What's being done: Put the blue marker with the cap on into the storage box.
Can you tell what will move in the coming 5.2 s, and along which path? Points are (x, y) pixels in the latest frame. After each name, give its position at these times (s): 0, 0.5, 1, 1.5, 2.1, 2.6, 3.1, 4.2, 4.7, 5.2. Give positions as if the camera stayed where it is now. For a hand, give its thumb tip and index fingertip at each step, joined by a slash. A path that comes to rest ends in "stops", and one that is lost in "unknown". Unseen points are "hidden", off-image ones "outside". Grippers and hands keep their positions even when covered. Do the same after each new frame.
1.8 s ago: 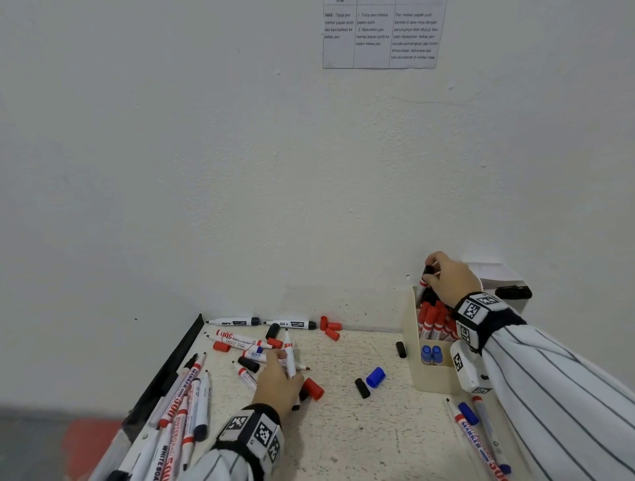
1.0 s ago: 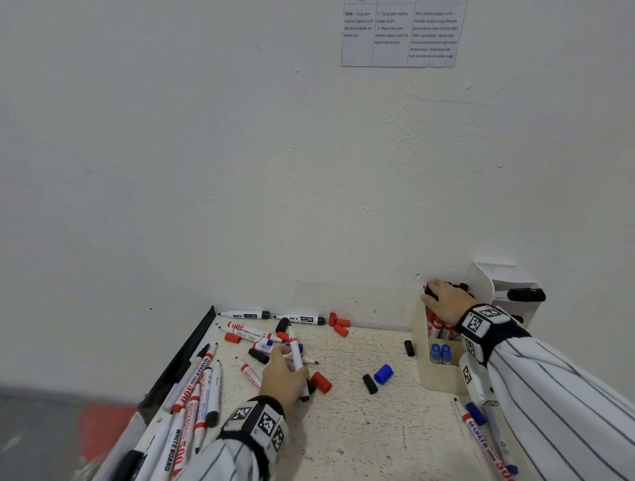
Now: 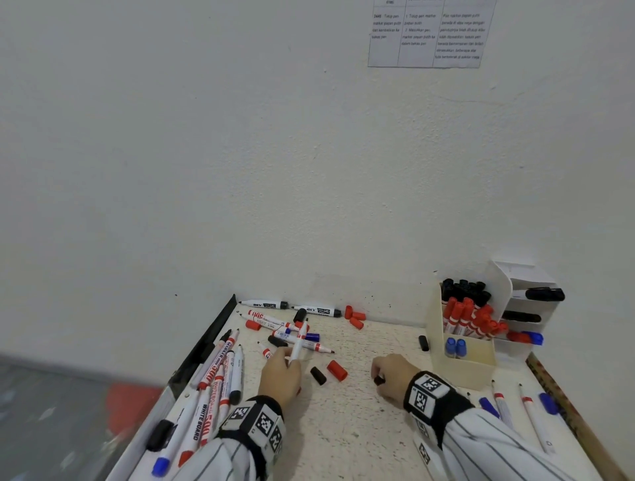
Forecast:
black marker with red bands: (297, 351) (322, 380) (328, 388) (331, 397) (329, 360) (465, 270) (453, 288) (446, 292) hidden hidden
small black marker cap: (379, 380) (360, 361) (358, 372) (355, 381) (342, 344) (475, 253) (463, 272) (448, 282) hidden hidden
red marker with red label: (268, 354) (268, 354) (268, 354) (268, 354) (268, 354) (290, 369) (290, 361) (306, 349) (301, 357) (282, 354)
left hand: (295, 360)/(296, 349) (322, 382)/(323, 386) (319, 388)/(324, 385) (338, 402)/(335, 391) (333, 357)/(337, 375) (291, 368)/(293, 360) (297, 363)/(299, 364) (314, 357)/(314, 353) (299, 355)/(296, 337) (282, 352)/(279, 335)
right hand: (380, 384)/(374, 378) (360, 361)/(350, 350) (359, 377)/(347, 369) (349, 354)/(362, 385) (338, 328)/(345, 346) (464, 255)/(463, 253) (463, 274)/(456, 262) (455, 284)/(452, 291) (425, 276)/(429, 270) (351, 333)/(348, 311)

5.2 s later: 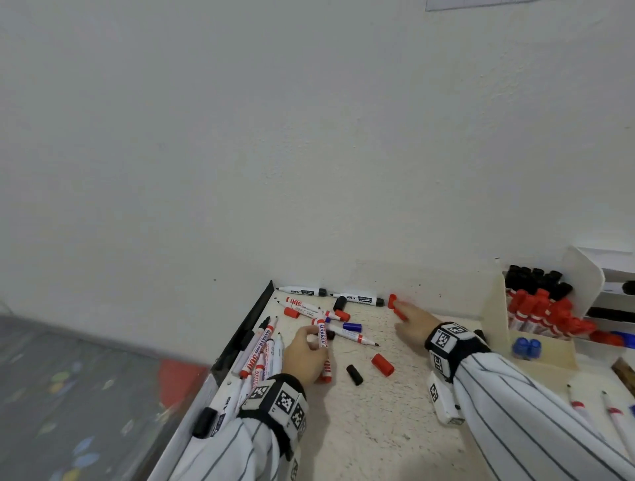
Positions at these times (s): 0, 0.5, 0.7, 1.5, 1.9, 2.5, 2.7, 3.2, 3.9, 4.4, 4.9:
red marker with red label: (323, 346) (337, 338) (348, 341) (368, 355) (388, 352) (496, 288) (536, 287) (534, 310) (524, 316) hidden hidden
small red marker cap: (400, 314) (398, 309) (382, 311) (393, 337) (401, 335) (511, 254) (548, 255) (538, 283) (524, 299) hidden hidden
red marker with red label: (350, 335) (350, 335) (350, 335) (350, 335) (350, 335) (350, 335) (350, 335) (356, 340) (357, 347) (353, 306) (335, 339)
left hand: (323, 344)/(319, 325) (339, 342)/(336, 333) (345, 348)/(348, 337) (371, 357)/(370, 343) (382, 346)/(390, 371) (370, 341)/(365, 338) (365, 346)/(356, 327) (360, 348)/(363, 332) (352, 346)/(359, 330) (350, 297)/(348, 288) (338, 325)/(332, 327)
right hand: (397, 325)/(392, 300) (396, 309)/(389, 307) (377, 314)/(374, 305) (386, 312)/(403, 342) (395, 311)/(407, 340) (503, 253)/(499, 252) (542, 253)/(538, 257) (538, 282)/(527, 278) (529, 294)/(513, 288) (515, 300)/(517, 294) (454, 282)/(448, 274)

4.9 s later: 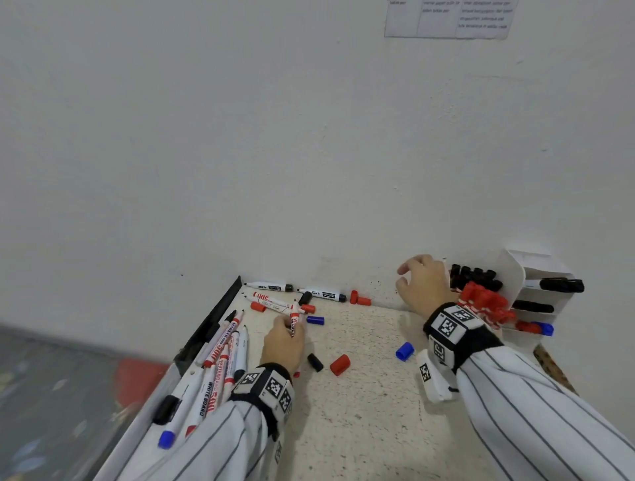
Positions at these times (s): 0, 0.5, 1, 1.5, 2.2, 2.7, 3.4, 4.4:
red marker with red label: (295, 325) (293, 329) (296, 332) (303, 328) (327, 334) (330, 336) (324, 327) (351, 311)
small red marker cap: (354, 297) (354, 297) (350, 297) (341, 287) (347, 318) (343, 322) (354, 312) (386, 294)
black whiteboard marker: (241, 353) (241, 353) (241, 353) (241, 353) (241, 353) (241, 353) (241, 353) (265, 339)
left hand: (301, 316)/(295, 319) (301, 322)/(297, 323) (307, 326)/(301, 327) (308, 324)/(308, 318) (335, 340)/(331, 329) (331, 333)/(339, 346) (289, 332)/(280, 318) (280, 354)/(267, 335)
right hand: (405, 277)/(401, 270) (358, 312)/(351, 298) (350, 308)/(347, 293) (341, 290)/(335, 282) (341, 300)/(354, 323) (338, 303)/(347, 324) (353, 297)/(346, 313) (378, 282)/(381, 303)

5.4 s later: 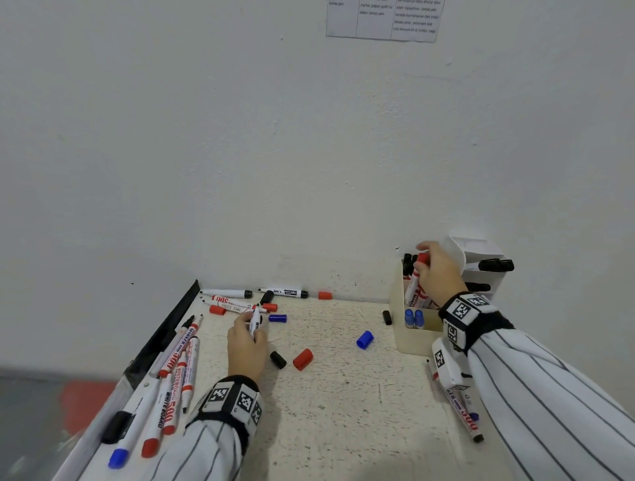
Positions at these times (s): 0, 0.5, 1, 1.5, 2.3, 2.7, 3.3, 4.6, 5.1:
small red marker cap: (423, 260) (411, 275) (407, 281) hidden hidden hidden hidden hidden hidden
black whiteboard marker: (255, 322) (256, 323) (246, 322) (243, 326) (211, 350) (225, 332) (233, 329) (288, 352) (285, 348)
large black marker cap: (267, 298) (267, 298) (267, 298) (267, 298) (267, 298) (267, 298) (270, 298) (313, 333) (310, 333)
left hand: (257, 329)/(251, 313) (257, 328)/(252, 313) (250, 327)/(240, 311) (245, 336)/(239, 317) (219, 355)/(210, 339) (231, 337)/(222, 319) (240, 333)/(234, 317) (296, 353)/(301, 340) (304, 349)/(300, 339)
right hand: (419, 260)/(416, 250) (412, 279)/(410, 272) (405, 284)/(407, 273) (388, 279)/(410, 261) (339, 287)/(344, 273) (272, 305)/(264, 291) (268, 302)/(267, 297) (310, 344)/(302, 331) (304, 326)/(307, 316)

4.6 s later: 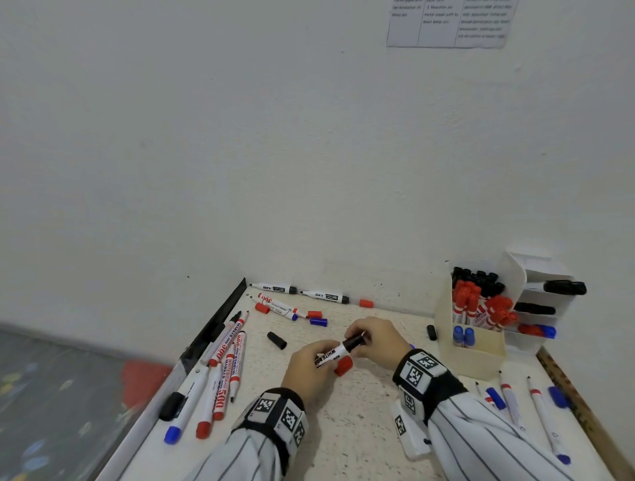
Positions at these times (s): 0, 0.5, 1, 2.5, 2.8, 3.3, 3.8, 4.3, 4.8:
black whiteboard marker: (330, 356) (328, 352) (340, 347) (376, 357) (373, 354) (381, 355) (373, 360) (329, 351) (321, 353)
large black marker cap: (355, 340) (352, 340) (363, 337) (395, 348) (396, 347) (396, 351) (393, 353) (353, 333) (346, 333)
left hand: (337, 358)/(343, 346) (346, 355)/(342, 344) (349, 342)/(347, 332) (388, 341)/(391, 362) (392, 343)/(386, 354) (396, 348)/(379, 350) (394, 349)/(388, 357) (263, 361)/(253, 351) (219, 387)/(200, 374)
right hand: (351, 351)/(344, 337) (347, 332)/(350, 322) (359, 314)/(366, 342) (397, 328)/(404, 349) (400, 323)/(404, 350) (399, 331)/(404, 352) (393, 329)/(399, 354) (348, 313)/(352, 328) (343, 316)/(346, 331)

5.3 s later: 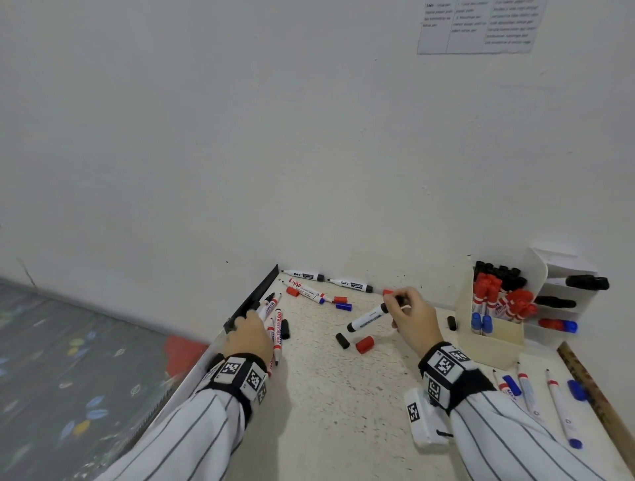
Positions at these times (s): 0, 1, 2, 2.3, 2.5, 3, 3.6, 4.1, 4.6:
black whiteboard marker: (367, 318) (605, 295) (554, 276) (556, 278) (563, 279) stops
large black marker cap: (391, 304) outside (566, 277) (568, 280) (573, 280) stops
white marker with blue end: (260, 317) (376, 326) (375, 324) (375, 324) (379, 326) (388, 334) (377, 337) (381, 346) (392, 350)
large blue marker cap: (430, 337) (430, 337) (430, 337) (430, 337) (430, 337) (430, 337) (430, 337) (433, 354) (418, 336)
left hand: (266, 326)/(255, 318) (373, 331)/(368, 325) (369, 329)/(367, 324) (370, 328)/(367, 324) (375, 329)/(371, 325) (383, 337)/(381, 333) (377, 342)/(373, 335) (376, 353)/(381, 341) (386, 357)/(394, 347)
right hand: (386, 294)/(388, 297) outside (577, 284)/(570, 269) (580, 296)/(569, 275) (628, 307)/(614, 297) (535, 399)/(531, 376) (437, 353)/(432, 336) (423, 361)/(426, 353) (419, 339)/(415, 327)

